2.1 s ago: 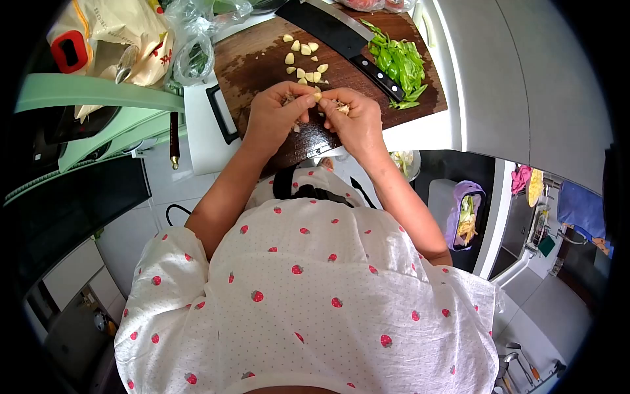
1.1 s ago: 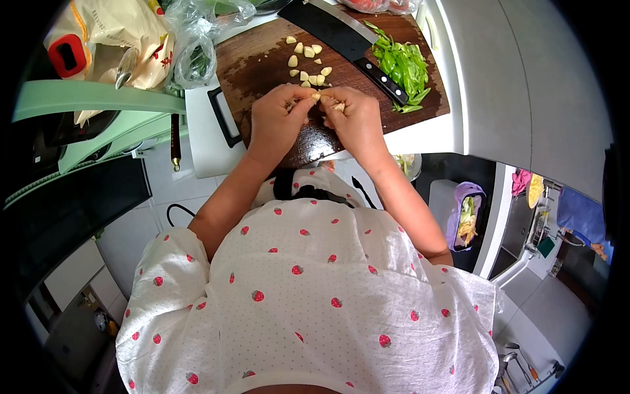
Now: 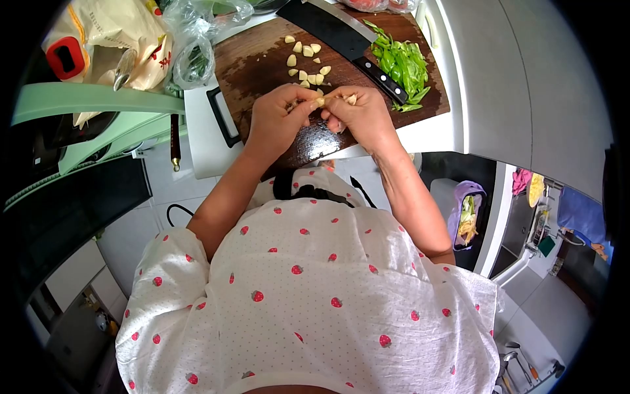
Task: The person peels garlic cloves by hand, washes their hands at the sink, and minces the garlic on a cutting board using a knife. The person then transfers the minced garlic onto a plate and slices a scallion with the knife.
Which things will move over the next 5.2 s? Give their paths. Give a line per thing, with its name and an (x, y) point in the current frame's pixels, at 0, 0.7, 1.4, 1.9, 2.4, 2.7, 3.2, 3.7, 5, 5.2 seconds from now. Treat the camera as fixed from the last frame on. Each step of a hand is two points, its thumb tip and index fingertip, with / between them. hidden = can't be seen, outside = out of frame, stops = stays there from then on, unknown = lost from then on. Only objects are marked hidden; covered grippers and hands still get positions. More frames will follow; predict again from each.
handful of garlic skins: (350, 100) (350, 102) (353, 100) (340, 106) (328, 116) (331, 112) (349, 101) (349, 104) (360, 131) (355, 127)
left hand: (314, 105)/(316, 98) (313, 106)/(318, 102) (307, 91)/(312, 88) (306, 89)/(311, 94) (305, 84)/(308, 88) (305, 86)/(309, 95) (298, 84)/(302, 94) (307, 92)/(313, 89) (334, 131)/(328, 123) (331, 122)/(328, 116)
right hand: (326, 101)/(321, 107) (323, 107)/(319, 113) (327, 99)/(323, 100) (327, 101)/(324, 92) (327, 107)/(323, 100) (324, 106)/(322, 100) (324, 98)/(321, 104) (325, 101)/(319, 104) (345, 129)/(348, 126) (339, 125)/(342, 123)

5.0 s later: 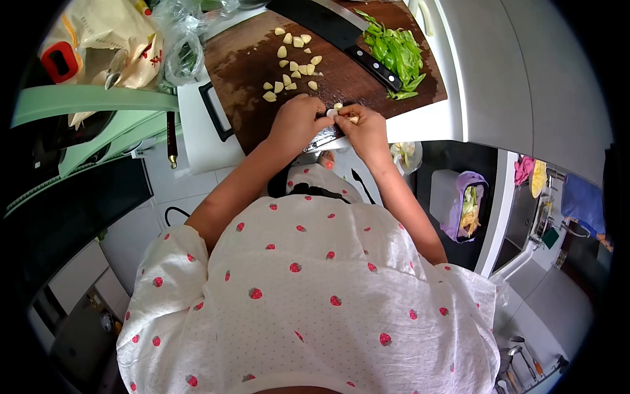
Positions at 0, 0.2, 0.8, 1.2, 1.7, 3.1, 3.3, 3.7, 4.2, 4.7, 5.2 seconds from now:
garlic clove: (332, 113) (328, 107) (324, 97) (322, 95) (319, 94) (322, 98) (322, 99) (319, 98) stops
handful of garlic skins: (353, 119) (348, 115) (349, 108) (348, 105) (354, 97) (345, 105) (353, 101) (352, 104) (344, 104) (357, 96) (338, 107)
left hand: (326, 120)/(320, 111) (323, 111)/(320, 105) (317, 99)/(320, 95) (315, 95)/(319, 93) (314, 100)/(316, 86) (319, 103)/(322, 98) (316, 101)/(323, 98) (311, 99)/(318, 99) (315, 98)/(322, 94) (317, 99)/(325, 89) (316, 107)/(325, 100)
right hand: (338, 117)/(341, 115) (332, 114)/(335, 111) (326, 105)/(327, 98) (328, 98)/(330, 93) (326, 95)/(322, 96) (329, 99)/(328, 104) (327, 98)/(324, 101) (327, 102)/(324, 102) (326, 99)/(326, 101) (331, 90)/(329, 93) (327, 103)/(328, 97)

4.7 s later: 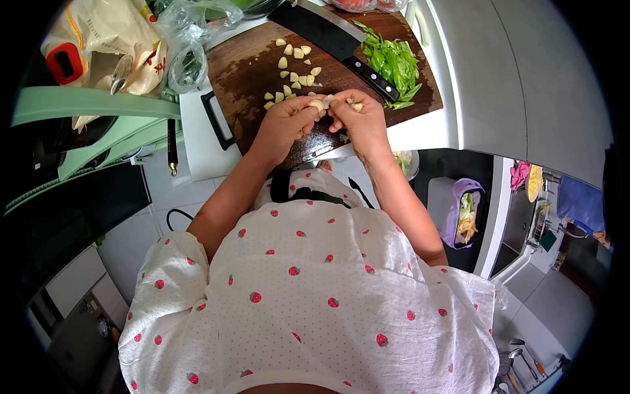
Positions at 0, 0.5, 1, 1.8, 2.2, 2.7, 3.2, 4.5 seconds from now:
garlic clove: (317, 105) (316, 110) (313, 112) (308, 109) (307, 106) (298, 109) stops
handful of garlic skins: (355, 106) (337, 117) (360, 109) (338, 114) (338, 109) (372, 125) (341, 135) (368, 167)
left hand: (318, 110)/(324, 100) (316, 117)/(325, 111) (314, 116)/(323, 108) (306, 111)/(317, 102) (302, 109)/(314, 99) (273, 100)/(283, 95) (291, 121)/(287, 113) (321, 157)/(323, 159)
right hand: (331, 101)/(328, 104) (326, 114)/(328, 108) (338, 108)/(337, 106) (315, 112)/(313, 111) (314, 107)/(312, 107) (356, 126)/(357, 125) (341, 137)/(342, 129) (355, 174)/(354, 175)

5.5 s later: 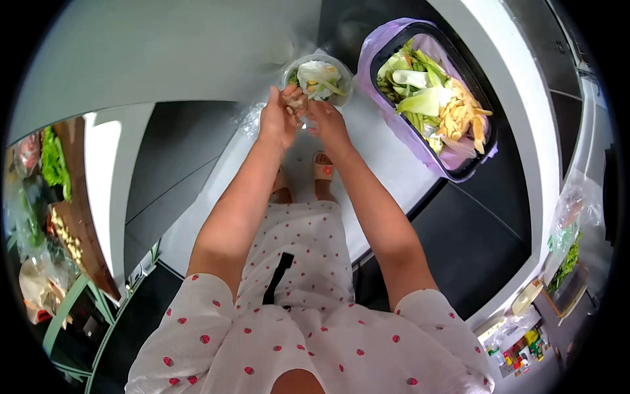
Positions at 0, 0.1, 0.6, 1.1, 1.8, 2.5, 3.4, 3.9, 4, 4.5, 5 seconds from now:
handful of garlic skins: (296, 106) (311, 106) hidden hidden hidden hidden hidden hidden hidden hidden hidden
left hand: (272, 87)/(297, 87) (271, 75)/(304, 75) (309, 73)/(318, 72) (288, 58)/(307, 58) (277, 60)/(319, 61) (289, 62)/(292, 54) unknown
right hand: (312, 102)/(308, 105) (324, 85)/(314, 91) (330, 70)/(314, 70) (329, 75)/(320, 74) (296, 88)/(307, 72) (358, 80)/(324, 63) unknown

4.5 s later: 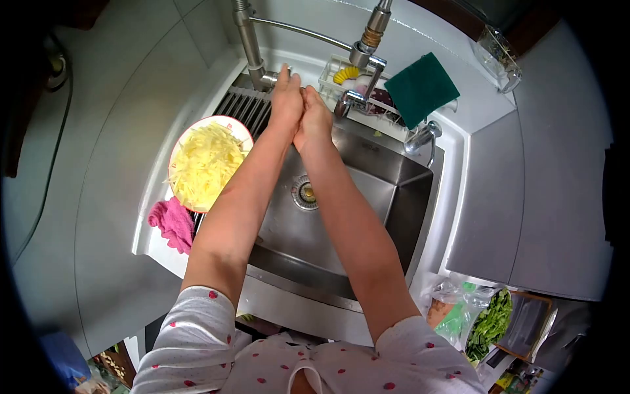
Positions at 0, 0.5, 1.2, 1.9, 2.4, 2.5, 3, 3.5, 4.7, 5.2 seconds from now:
black cleaver knife: (100, 340) (100, 340) (100, 340) (100, 340) (100, 340) (100, 340) (100, 340) (100, 340) (98, 340) (103, 353)
left hand: (299, 74)/(289, 66) (337, 118)/(340, 126) (319, 148)/(329, 147) (303, 207)/(307, 208) (197, 344)/(202, 339) (167, 365)/(169, 360) outside (123, 372)/(113, 374) (120, 371)/(103, 362) (108, 360)/(102, 354)
right hand: (310, 92)/(303, 84) (341, 118)/(327, 123) (280, 82)/(303, 67) (320, 194)/(310, 191) (241, 282)/(248, 270) (197, 311)/(198, 300) (130, 383)/(125, 381) (115, 363)/(111, 360) (106, 350)/(98, 345) (112, 370)/(106, 356)

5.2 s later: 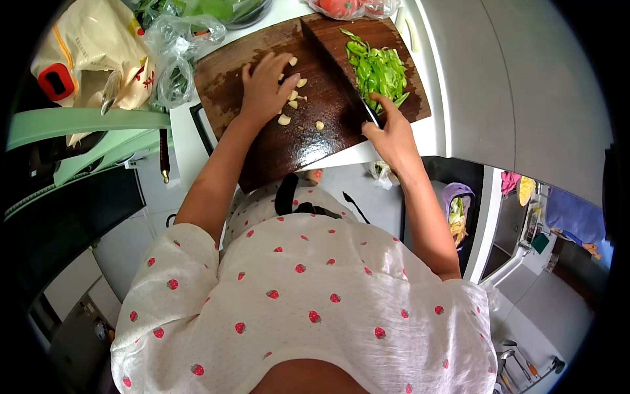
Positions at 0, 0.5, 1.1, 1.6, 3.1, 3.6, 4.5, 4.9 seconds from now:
black cleaver knife: (340, 77) (360, 96) (348, 89) (339, 86) (311, 82) (309, 86) (296, 84) (298, 85)
left hand: (297, 80)/(289, 58) (312, 96)/(298, 59) (274, 70)/(273, 65) (287, 93)/(284, 81) (284, 103)/(283, 95) (285, 105)/(278, 96) (282, 107)/(275, 103) (282, 105)/(275, 104)
right hand: (367, 126)/(375, 102) (362, 129)/(366, 126) (356, 124)/(358, 117) (353, 122)/(355, 115) (324, 113)/(330, 114) (322, 116)/(326, 117) (311, 120)/(317, 119) (311, 117)/(316, 118)

